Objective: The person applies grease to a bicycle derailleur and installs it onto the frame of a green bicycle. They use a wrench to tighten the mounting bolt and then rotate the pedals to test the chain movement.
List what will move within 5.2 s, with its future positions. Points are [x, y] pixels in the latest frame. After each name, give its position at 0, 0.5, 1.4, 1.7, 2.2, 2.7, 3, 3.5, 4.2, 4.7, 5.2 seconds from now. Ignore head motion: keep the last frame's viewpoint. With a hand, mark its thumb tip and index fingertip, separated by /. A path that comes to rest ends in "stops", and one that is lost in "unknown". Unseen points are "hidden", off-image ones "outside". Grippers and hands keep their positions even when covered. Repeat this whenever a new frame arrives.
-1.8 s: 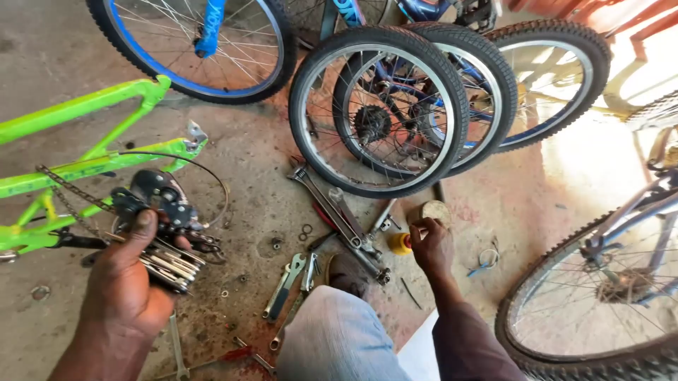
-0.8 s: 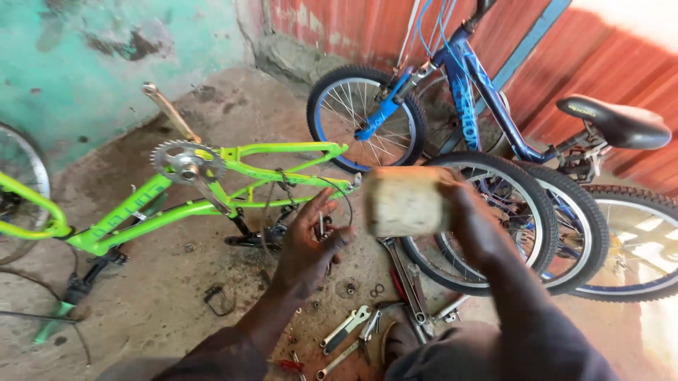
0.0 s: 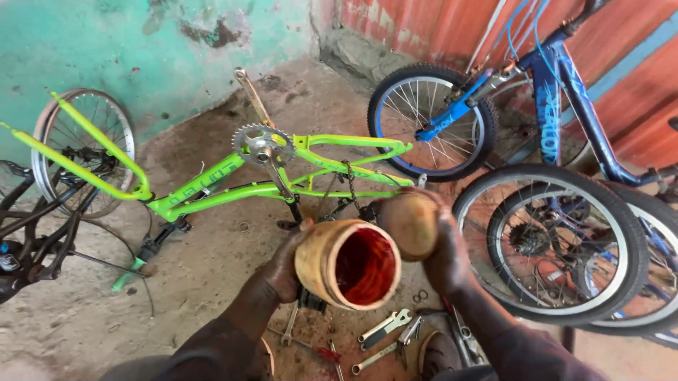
cream plastic grease jar: [345, 264] [355, 232] [356, 236] [356, 237] [351, 227] [338, 222] [370, 256] [370, 242] [384, 231] [429, 279] [413, 278]
round cream jar lid: [411, 224] hidden hidden hidden hidden hidden hidden [407, 235] [419, 221] [435, 268] [423, 270]
folding hex key multi-tool: [312, 300] [319, 281] [313, 282] [313, 284] [317, 278] [338, 284] [351, 316] [333, 290] [337, 271] [340, 258] [329, 253]
black rear derailleur: hidden hidden hidden hidden hidden hidden hidden hidden hidden [383, 218] [368, 216]
left hand: [315, 215]/[340, 230] [323, 201]/[351, 219] [332, 205]/[346, 230] [332, 203]/[346, 227] [319, 195]/[343, 221] [299, 203]/[352, 194] [330, 228]/[380, 232] [339, 202]/[362, 225] [365, 227]/[358, 220] [345, 211]/[353, 220] [332, 208]/[339, 217]
right hand: [445, 196]/[410, 188] [380, 290]/[388, 228] [378, 268]/[391, 233] [374, 277]/[385, 222] [371, 271]/[402, 214] [432, 208]/[403, 197] [438, 220]/[390, 193] [400, 268]/[416, 183] [411, 212]/[440, 165] [416, 268]/[459, 253] [384, 249]/[379, 247]

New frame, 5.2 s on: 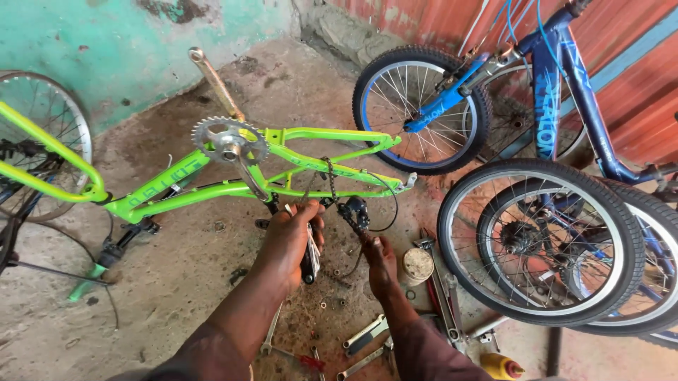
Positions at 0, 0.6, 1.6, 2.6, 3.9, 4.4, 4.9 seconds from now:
folding hex key multi-tool: [310, 257] [348, 268] [350, 284] hidden hidden hidden hidden
black rear derailleur: [355, 214] [345, 251] [349, 241] [345, 239] [338, 242] [334, 245] [332, 242]
left hand: [313, 204]/[321, 214] [364, 217]/[355, 233] [358, 242]/[345, 229] [358, 237]/[349, 227] [368, 235]/[359, 227] [372, 236]/[358, 230] [368, 232]/[357, 228]
right hand: [376, 241]/[371, 238] [380, 239]/[394, 232] [387, 225]/[376, 211] [387, 228]/[378, 216] [388, 227]/[374, 217] [392, 223]/[367, 209] [392, 223]/[366, 208]

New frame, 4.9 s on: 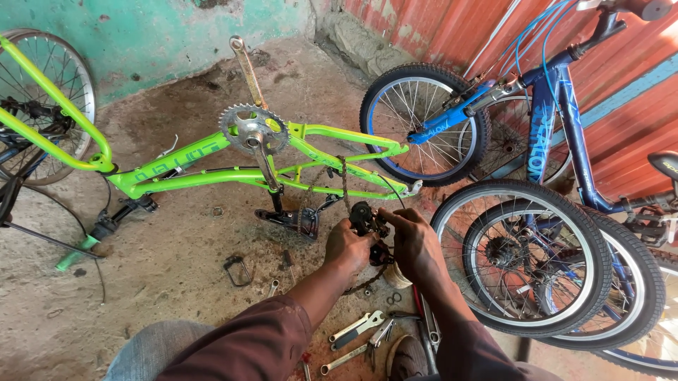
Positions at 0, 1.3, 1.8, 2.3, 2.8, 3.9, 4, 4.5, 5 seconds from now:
right hand: [400, 224]/[377, 209] [402, 226]/[389, 214] [398, 224]/[384, 216] [403, 221]/[386, 208] [399, 222]/[385, 213] [399, 225]/[380, 210] [399, 227]/[379, 213] [404, 227]/[390, 211] [428, 211]/[428, 195]

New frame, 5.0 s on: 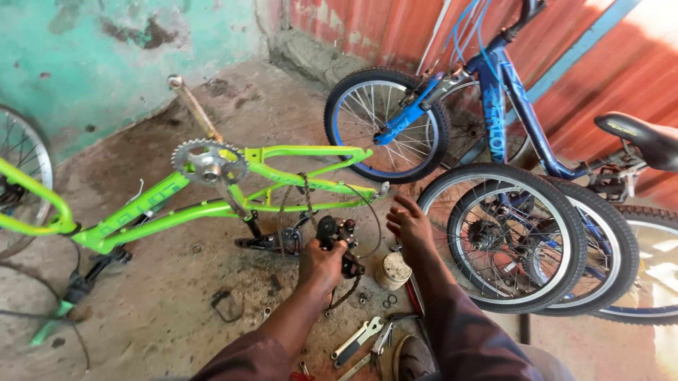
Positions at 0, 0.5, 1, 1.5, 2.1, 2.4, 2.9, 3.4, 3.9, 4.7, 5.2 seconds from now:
folding hex key multi-tool: hidden hidden hidden hidden hidden hidden hidden hidden [324, 298] [295, 286] [311, 333]
left hand: [337, 244]/[328, 244] [339, 253]/[314, 251] [338, 257]/[313, 253] [337, 255]/[311, 249] [336, 251]/[313, 251] [338, 253]/[312, 250] [336, 248]/[309, 247] [337, 246]/[311, 248] [337, 251]/[339, 256] [307, 251]/[287, 254] [299, 221]/[292, 226]
right hand: [398, 213]/[396, 197] [395, 208]/[391, 193] [388, 206]/[390, 191] [394, 206]/[395, 188] [383, 210]/[391, 188] [392, 208]/[391, 185] [369, 213]/[390, 186] [377, 212]/[393, 186] [412, 242]/[361, 229] [336, 274]/[286, 259] [346, 360]/[343, 370]

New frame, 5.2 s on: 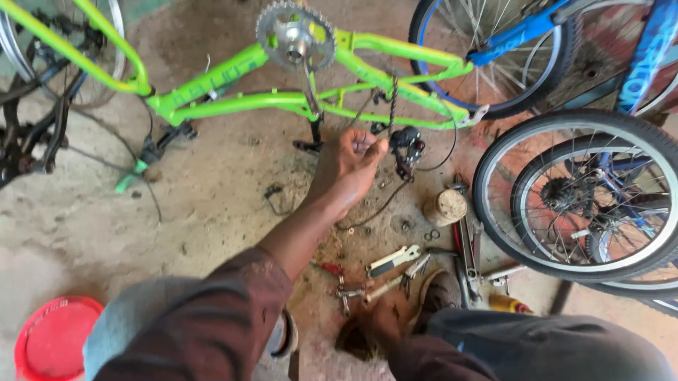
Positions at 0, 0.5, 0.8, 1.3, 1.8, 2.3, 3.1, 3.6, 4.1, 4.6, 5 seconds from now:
folding hex key multi-tool: [358, 256] [358, 287] [349, 288] [400, 237] [466, 194] [408, 250] [437, 202] [534, 158] [578, 90] [529, 80] [587, 67]
black rear derailleur: [406, 147] [406, 147] [406, 147] [406, 147] [406, 147] [406, 147] [415, 170] [475, 126] [519, 84] [499, 84] [508, 84]
bicycle chain: [393, 103] [393, 103] [393, 103] [393, 103] [393, 103] [393, 103] [393, 103] [417, 101] [411, 101] [449, 86] [479, 75]
left hand: [385, 140]/[372, 146] [383, 172]/[367, 162] [387, 174]/[370, 164] [407, 160]/[396, 150] [433, 175]/[429, 181] [410, 178]/[391, 166] [415, 149]/[394, 147] [455, 143]/[454, 143] [519, 95]/[507, 91] [526, 49]/[526, 63] [481, 96]/[468, 97]
right hand: [382, 287]/[374, 293] [365, 292]/[383, 275] [343, 289]/[357, 271] [415, 240]/[411, 234] [474, 190]/[480, 179] [390, 236]/[395, 243] [417, 192]/[420, 200] [515, 149]/[516, 153] [562, 55]/[551, 61] [489, 90]/[504, 67] [551, 56]/[563, 48]

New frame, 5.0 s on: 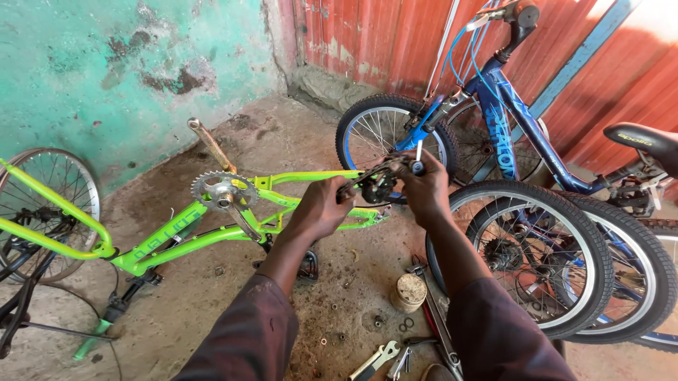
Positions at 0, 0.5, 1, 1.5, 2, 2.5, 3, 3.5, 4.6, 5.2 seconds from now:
folding hex key multi-tool: [417, 166] [445, 171] [431, 171] [437, 198] [439, 200] [447, 202] [435, 205] [422, 209] [456, 185] [460, 180]
black rear derailleur: [381, 182] [399, 176] [390, 181] [407, 184] stops
bicycle chain: [355, 182] [308, 182] [302, 206] [308, 193] [354, 190] [349, 194] [346, 193] [341, 194] [338, 188] [340, 187]
left hand: [355, 199]/[349, 200] [235, 207]/[236, 210] [219, 239]/[219, 243] [220, 186]/[204, 166] [321, 199]/[319, 197] [401, 200]/[397, 195] [403, 194]/[390, 185] [406, 193]/[392, 181] [408, 194]/[396, 191] [412, 200]/[401, 192]
right hand: [392, 164]/[397, 157] [427, 157]/[432, 159] [411, 161]/[416, 161] [440, 172]/[441, 178] [440, 176]/[442, 181] [445, 178]/[448, 179] [439, 176]/[436, 187] [434, 173]/[434, 188] [440, 183]/[444, 180] [447, 173]/[451, 173]

